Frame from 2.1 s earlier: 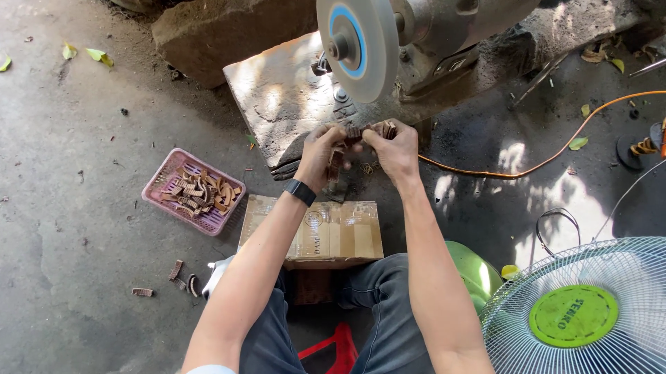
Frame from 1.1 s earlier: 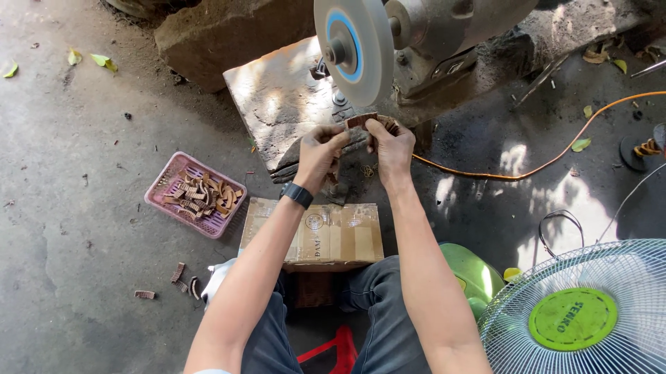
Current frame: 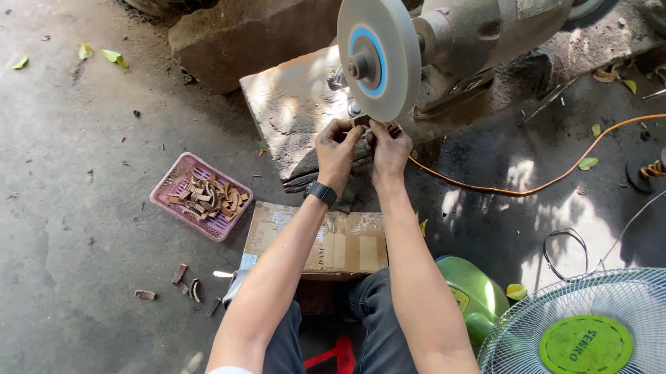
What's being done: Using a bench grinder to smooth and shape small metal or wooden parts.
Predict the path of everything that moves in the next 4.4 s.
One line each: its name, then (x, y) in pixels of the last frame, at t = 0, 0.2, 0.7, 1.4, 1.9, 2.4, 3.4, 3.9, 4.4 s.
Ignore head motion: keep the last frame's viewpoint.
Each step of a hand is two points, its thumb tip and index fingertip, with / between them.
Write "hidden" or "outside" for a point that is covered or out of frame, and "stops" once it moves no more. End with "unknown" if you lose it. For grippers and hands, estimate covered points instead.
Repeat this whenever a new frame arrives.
handful of curved brown pieces: (394, 130) (387, 128) (397, 123) (390, 125) (393, 125) (391, 128) (380, 130) (400, 124) (400, 123)
left hand: (360, 126)/(358, 126) (353, 129)/(350, 128) (368, 121)/(362, 123) (363, 126)/(356, 127) (364, 128)/(357, 130) (348, 125)/(347, 123) (347, 127)/(340, 126) (369, 121)/(364, 123) (371, 122)/(364, 124)
right hand: (372, 118)/(375, 117) (369, 119)/(372, 117) (376, 121)/(375, 118) (374, 123)/(373, 120) (374, 122)/(374, 118) (366, 130)/(368, 122) (360, 120)/(361, 119) (381, 119)/(380, 123) (380, 120)/(379, 119)

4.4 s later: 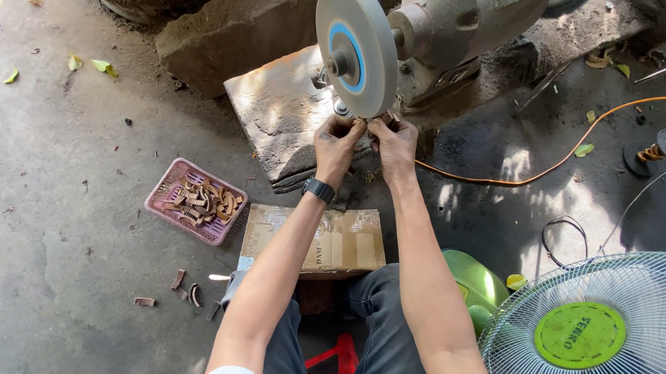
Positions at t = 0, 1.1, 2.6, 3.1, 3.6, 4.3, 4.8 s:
small curved brown piece: hidden hidden (367, 123) (345, 122) (365, 119) (355, 121) (358, 120)
handful of curved brown pieces: (391, 123) (369, 144) (397, 127) (375, 130) (394, 123) (382, 125) (387, 126)
left hand: (363, 122)/(356, 125) (327, 124)/(336, 140) (360, 123)/(360, 121) (340, 130)/(329, 120) (363, 121)/(357, 124) (353, 127)/(346, 130) (357, 129)/(349, 134)
right hand: (372, 120)/(370, 119) (348, 158)/(361, 154) (377, 116)/(379, 112) (351, 124)/(357, 120) (373, 122)/(372, 112) (362, 126)/(361, 117) (364, 123)/(363, 117)

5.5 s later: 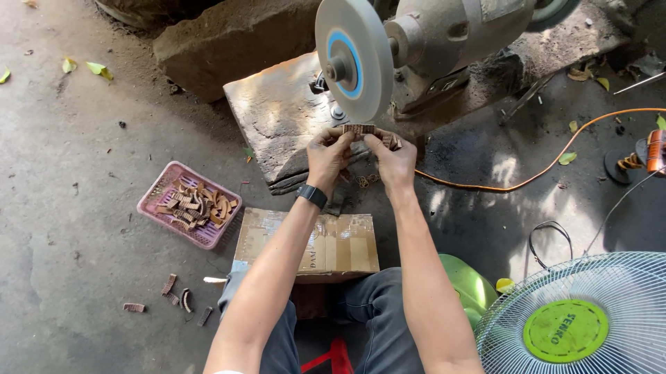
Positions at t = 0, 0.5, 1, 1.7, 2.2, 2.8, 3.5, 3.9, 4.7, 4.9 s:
handful of curved brown pieces: (389, 141) (380, 136) (388, 140) (385, 138) (382, 137) (352, 158) (389, 143) (392, 138) (384, 140) (378, 141)
left hand: (349, 132)/(349, 134) (346, 130)/(340, 136) (358, 139)/(351, 142) (358, 135)/(350, 142) (353, 140)/(346, 144) (293, 118)/(319, 128) (348, 134)/(348, 134) (354, 129)/(353, 127) (349, 138)/(345, 139) (343, 144)/(334, 134)
right hand: (366, 139)/(367, 133) (361, 125)/(365, 117) (367, 138)/(364, 134) (365, 134)/(362, 128) (360, 134)/(359, 128) (335, 158)/(334, 158) (366, 138)/(367, 137) (372, 129)/(373, 133) (365, 132)/(367, 125) (355, 135)/(356, 136)

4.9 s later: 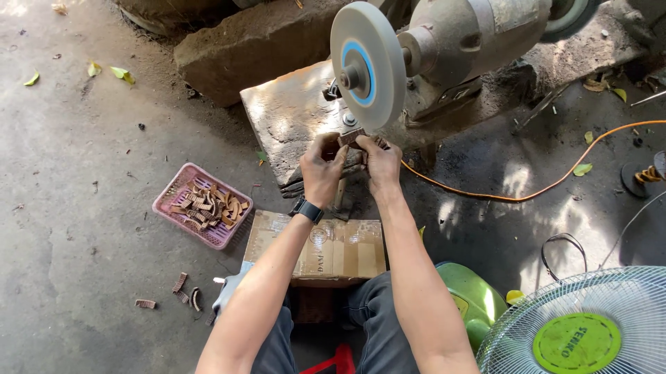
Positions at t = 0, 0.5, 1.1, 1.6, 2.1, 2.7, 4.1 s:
small curved brown piece: (352, 136) (368, 140) (370, 136) (368, 134) (355, 137) hidden hidden
handful of curved brown pieces: (381, 143) (395, 142) (398, 139) (396, 139) (376, 142) (388, 146) (392, 140)
left hand: (347, 146)/(338, 136) (361, 142)/(356, 139) (366, 138)/(362, 136) (365, 138)/(360, 137) (354, 155)/(345, 147) (352, 138)/(354, 136) (364, 140)/(359, 142)
right hand: (359, 137)/(360, 138) (374, 139)/(373, 141) (376, 135)/(376, 136) (374, 138)/(375, 134) (357, 141)/(358, 141) (368, 140)/(368, 133) (373, 139)/(371, 132)

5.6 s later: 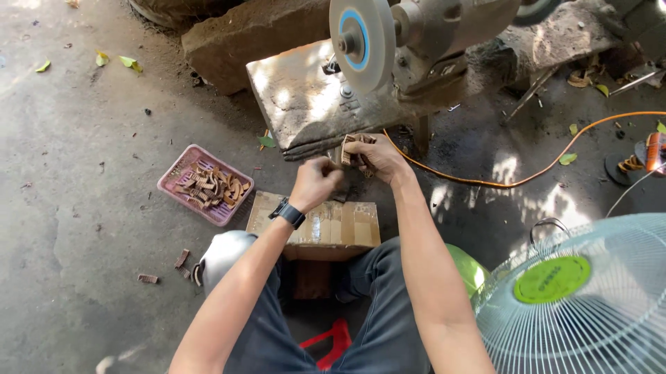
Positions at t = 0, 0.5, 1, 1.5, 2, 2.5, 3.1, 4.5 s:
curved dark piece with pale edge: (197, 273) (197, 273) (197, 273) (197, 273) (197, 273) (205, 271) (214, 268) hidden
handful of curved brown pieces: (354, 151) (332, 172) (224, 170) (218, 200) hidden hidden hidden hidden
left hand: (339, 171)/(337, 170) (310, 150)/(336, 144) (216, 152)/(223, 149) (198, 203)/(205, 206) (214, 272)/(178, 261) (204, 278)/(195, 263) (228, 285)/(223, 275) (271, 245)/(276, 232)
right hand: (347, 144)/(348, 146) (335, 162)/(337, 159) (303, 175)/(300, 170) (253, 204)/(253, 198) (177, 245)/(166, 231) (156, 255)/(147, 234) (181, 235)/(178, 221) (292, 239)/(295, 221)

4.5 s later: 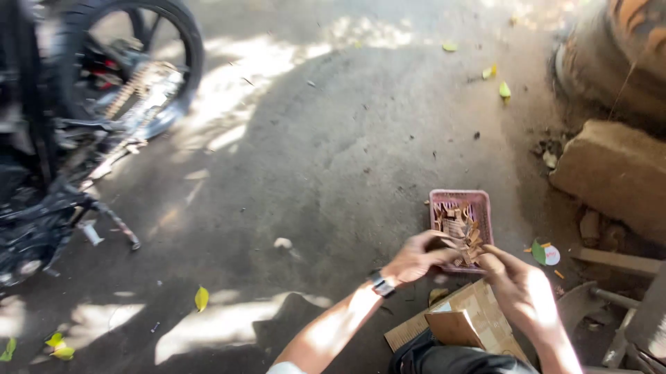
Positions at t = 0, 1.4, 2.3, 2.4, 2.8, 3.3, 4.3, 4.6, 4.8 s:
handful of ribbed brown pieces: (445, 247) (616, 267) (608, 217) (614, 218) (621, 220) (627, 234) (609, 223) (598, 227) (617, 229)
small ribbed brown piece: hidden (647, 305) (643, 229) (648, 227) (651, 228) (661, 251) (646, 232) (632, 237) (654, 246)
left hand: (452, 254)/(454, 245) (641, 247)/(638, 259) (636, 229)/(631, 222) (645, 230)/(639, 223) (652, 229)/(645, 228) (660, 248)/(654, 242) (637, 236)/(630, 232) (622, 240)/(614, 230) (651, 243)/(641, 240)
right hand: (482, 266)/(488, 252) outside (652, 237)/(650, 232) (656, 237)/(653, 233) (659, 239)/(653, 235) outside (657, 239)/(650, 236) (634, 240)/(626, 235) (665, 253)/outside

